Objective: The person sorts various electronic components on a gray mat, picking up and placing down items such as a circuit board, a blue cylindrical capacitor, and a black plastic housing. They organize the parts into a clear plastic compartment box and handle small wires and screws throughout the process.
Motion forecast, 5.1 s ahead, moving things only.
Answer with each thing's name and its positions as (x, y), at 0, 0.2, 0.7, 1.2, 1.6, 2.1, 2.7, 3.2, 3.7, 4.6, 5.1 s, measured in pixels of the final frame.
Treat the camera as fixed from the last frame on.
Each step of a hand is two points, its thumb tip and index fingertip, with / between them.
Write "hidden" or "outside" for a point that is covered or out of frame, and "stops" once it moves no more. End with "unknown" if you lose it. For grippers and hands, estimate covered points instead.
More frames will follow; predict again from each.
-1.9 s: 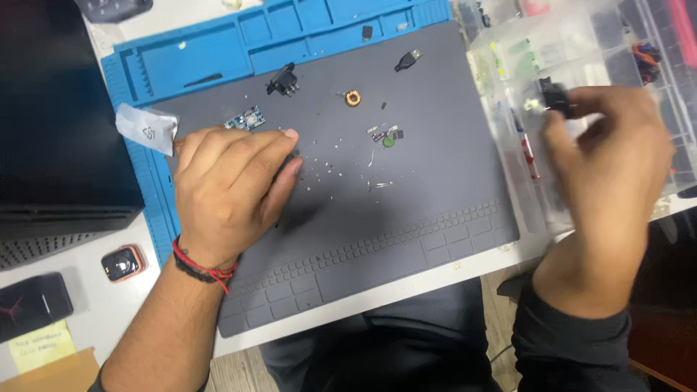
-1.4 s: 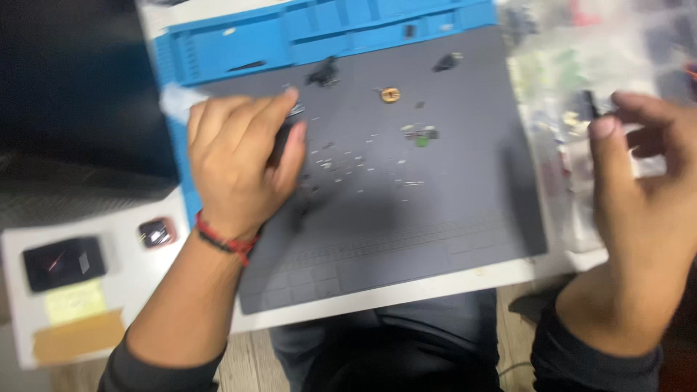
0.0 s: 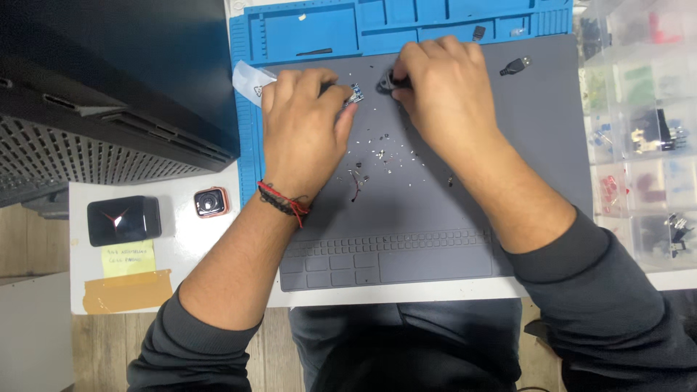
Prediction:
black power socket: (390, 83) (392, 110) (409, 116) (451, 132) outside outside hidden hidden hidden hidden outside
left hand: (352, 108)/(348, 96) (394, 130)/(381, 99) (395, 129)/(397, 104) (407, 161)/(405, 116) (407, 160)/(401, 133) (405, 154)/(399, 134) (403, 150)/(397, 131) (327, 107)/(351, 86) (323, 106)/(345, 86) (353, 102)/(364, 89) (362, 103)/(366, 93)
right hand: (401, 95)/(404, 74) (400, 121)/(414, 103) (410, 134)/(415, 105) (436, 140)/(436, 122) (687, 193)/outside outside outside (504, 124)/(487, 103) (511, 124)/(494, 110) (498, 130)/(482, 118) (495, 127)/(481, 122)

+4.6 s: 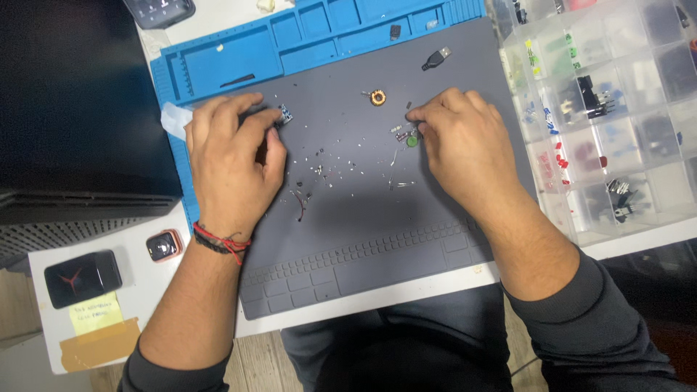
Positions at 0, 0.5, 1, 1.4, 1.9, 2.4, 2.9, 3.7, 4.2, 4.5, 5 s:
black USB plug: (436, 59) (436, 59) (436, 59) (436, 59) (436, 59) (436, 59) (432, 57) outside hidden hidden hidden
right hand: (429, 125)/(412, 116) (423, 123)/(412, 119) (564, 72)/(564, 69) outside outside outside (441, 59)/(449, 49) (696, 55)/outside outside (626, 25)/(629, 17) (429, 122)/(417, 120)

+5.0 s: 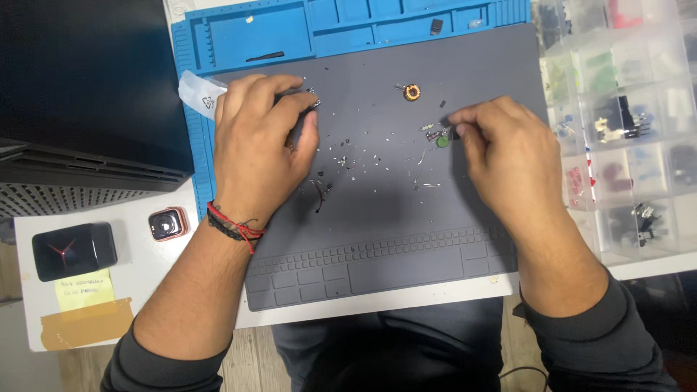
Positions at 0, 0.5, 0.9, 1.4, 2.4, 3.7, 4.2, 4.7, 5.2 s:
small dark cylindrical component: (433, 136) (433, 136) (431, 135) (427, 134) hidden hidden (673, 164) hidden hidden
left hand: (310, 113)/(315, 100) (282, 102)/(294, 86) (291, 106)/(302, 91) (303, 110)/(314, 101) (309, 112)/(316, 105) (306, 112)/(310, 96) stops
right hand: (467, 125)/(454, 122) (449, 144)/(445, 131) (442, 138)/(440, 131) (436, 139)/(443, 135) outside (686, 161)/(690, 154) (677, 172)/outside (692, 164)/outside (479, 144)/(470, 128)

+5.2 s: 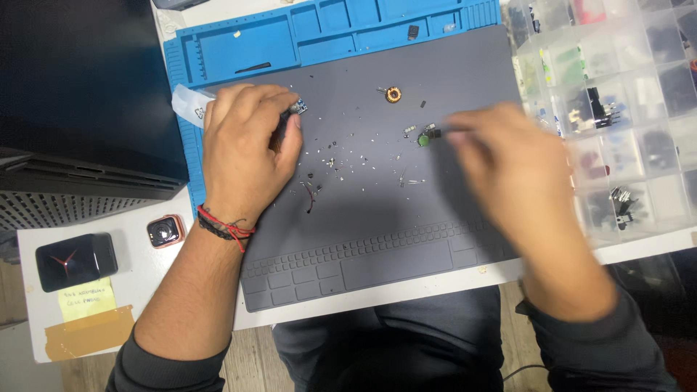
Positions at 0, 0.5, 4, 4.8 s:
left hand: (292, 118)/(297, 101) (290, 119)/(292, 101) (288, 115)/(287, 89) (266, 104)/(270, 81)
right hand: (459, 137)/(450, 123) (418, 127)/(412, 122) (655, 125)/(631, 99) (431, 146)/(428, 139)

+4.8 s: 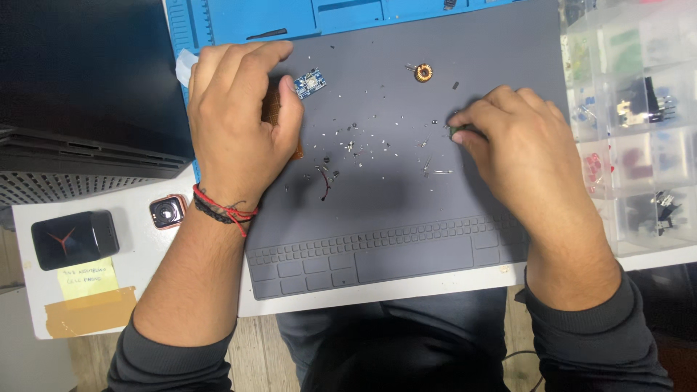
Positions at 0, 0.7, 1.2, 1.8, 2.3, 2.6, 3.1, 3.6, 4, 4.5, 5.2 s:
green disc capacitor: (454, 132) (439, 103) stops
small component with thin wire leads: (441, 172) (441, 172) (441, 172) (432, 168) (425, 164) (424, 148) (394, 162) (395, 154) (394, 151) (398, 154) (405, 156)
left hand: (281, 79)/(287, 51) (291, 87)/(294, 63) (298, 87)/(303, 64) (305, 88)/(309, 67) (311, 90)/(312, 70) (316, 94)/(321, 79) (393, 168)/(397, 152) (389, 156)/(390, 150) (387, 150)/(390, 150) (390, 151)/(389, 150) (398, 156)/(398, 154)
right hand: (458, 135)/(456, 127) (442, 105)/(442, 103) (428, 140)/(428, 140) (430, 161)/(419, 154) (433, 158)/(433, 162) (444, 144)/(442, 155) (401, 162)/(411, 156) (401, 156)/(403, 158) (405, 147)/(407, 152) (409, 150)/(413, 163) (419, 149)/(423, 159)

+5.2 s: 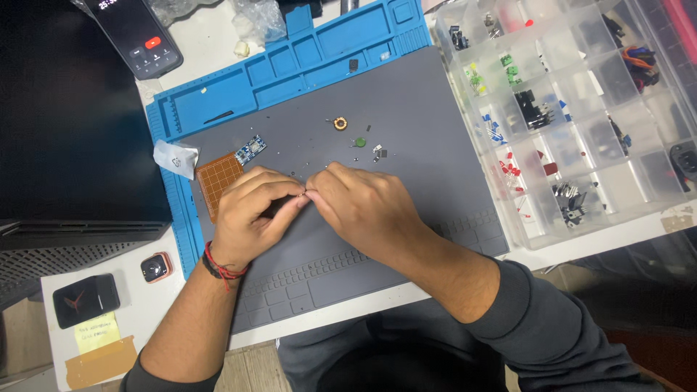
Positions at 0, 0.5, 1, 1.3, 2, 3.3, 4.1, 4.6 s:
left hand: (306, 193)/(306, 192) (304, 196)/(305, 196) (303, 194)/(305, 196) (304, 193)/(305, 193) (301, 200)/(298, 197) (304, 190)/(303, 191) (299, 202)/(295, 202) (298, 201)/(296, 191)
right hand: (313, 186)/(321, 193) (309, 192)/(316, 198) (319, 185)/(323, 193) (325, 185)/(329, 191) (321, 184)/(328, 198) (318, 190)/(313, 193) (312, 193)/(312, 204) (319, 197)/(320, 199)

